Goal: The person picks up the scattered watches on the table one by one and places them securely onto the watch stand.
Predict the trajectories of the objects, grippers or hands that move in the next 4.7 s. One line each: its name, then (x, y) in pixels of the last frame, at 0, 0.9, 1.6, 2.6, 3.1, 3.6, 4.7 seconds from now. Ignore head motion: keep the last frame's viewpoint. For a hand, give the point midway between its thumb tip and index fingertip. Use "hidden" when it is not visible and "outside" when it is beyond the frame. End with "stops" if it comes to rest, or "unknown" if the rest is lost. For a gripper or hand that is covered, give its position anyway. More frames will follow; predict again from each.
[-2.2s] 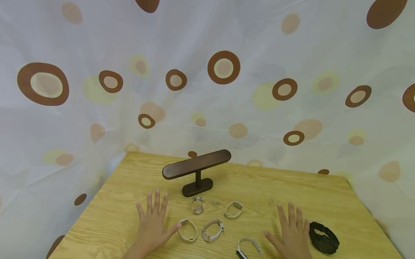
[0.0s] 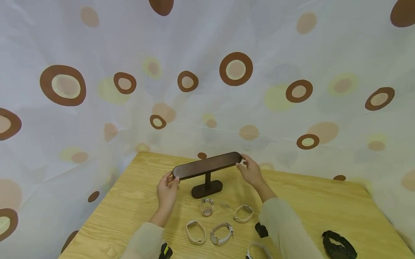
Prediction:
dark wooden T-bar watch stand: (208, 169) (208, 170) (209, 171) (225, 172) (233, 173) (243, 174) (249, 175)
left hand: (181, 173) (182, 172) (182, 169) (198, 167) (206, 166) (216, 165) (222, 165)
right hand: (243, 157) (243, 157) (246, 161) (263, 169) (272, 171) (283, 174) (291, 174)

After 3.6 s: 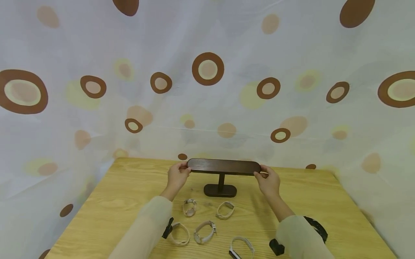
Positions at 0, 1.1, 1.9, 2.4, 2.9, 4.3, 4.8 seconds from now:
beige watch with cream dial: (225, 210) (225, 210) (225, 210) (225, 210) (226, 209) (226, 208) (225, 199)
left hand: (195, 165) (201, 164) (214, 188) (223, 195) (226, 198) stops
right hand: (260, 168) (267, 167) (253, 186) (240, 197) (237, 200) (232, 197) (231, 194)

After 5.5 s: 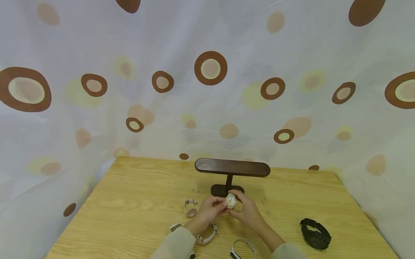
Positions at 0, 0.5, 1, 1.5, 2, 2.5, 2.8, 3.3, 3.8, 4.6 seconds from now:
beige watch with cream dial: (230, 201) (231, 203) (231, 207) (239, 209) (249, 211) (261, 208) (264, 208) (270, 203) (274, 192) (273, 175)
left hand: (232, 200) (232, 203) (230, 206) (215, 200) (201, 182) (204, 170) (209, 169) (212, 170) stops
right hand: (232, 199) (233, 201) (234, 204) (240, 206) (248, 208) (259, 204) (263, 204) (269, 199) (273, 189) (273, 173)

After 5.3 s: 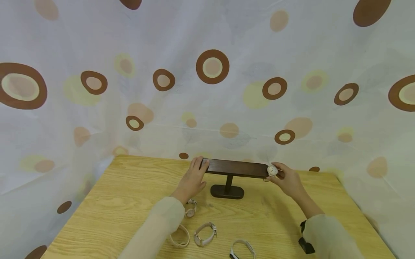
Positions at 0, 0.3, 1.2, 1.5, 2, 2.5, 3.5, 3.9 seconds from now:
right hand: (272, 168) (270, 168) (268, 169) (267, 169) (265, 170) stops

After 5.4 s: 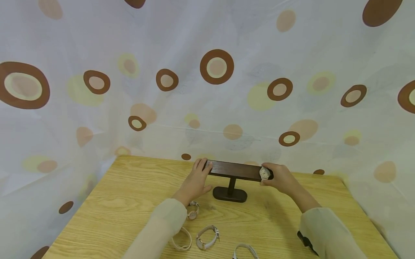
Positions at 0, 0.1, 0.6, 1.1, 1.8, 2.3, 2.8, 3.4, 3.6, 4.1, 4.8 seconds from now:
beige watch with cream dial: (265, 173) (264, 173) (261, 173) (259, 173) (255, 171) (250, 171) (246, 171) (242, 171) stops
right hand: (263, 172) (263, 172) (260, 172) (259, 172) (255, 171) (250, 171) (246, 170) (242, 170) stops

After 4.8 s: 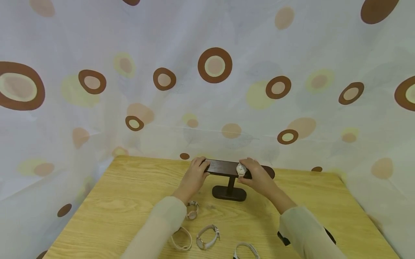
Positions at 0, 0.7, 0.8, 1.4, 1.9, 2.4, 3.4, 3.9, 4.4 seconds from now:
white-strap watch with round white dial: (208, 237) (208, 237) (208, 237) (203, 238) (207, 233) (215, 221) (221, 218) (222, 216) (220, 209)
left hand: (215, 166) (201, 172) (200, 177) (206, 196) (212, 204) (220, 208) (223, 214) (224, 213) (221, 206)
right hand: (242, 169) (212, 212) (208, 220) (201, 237) (211, 226) (221, 213) (224, 207) (224, 213) (231, 206)

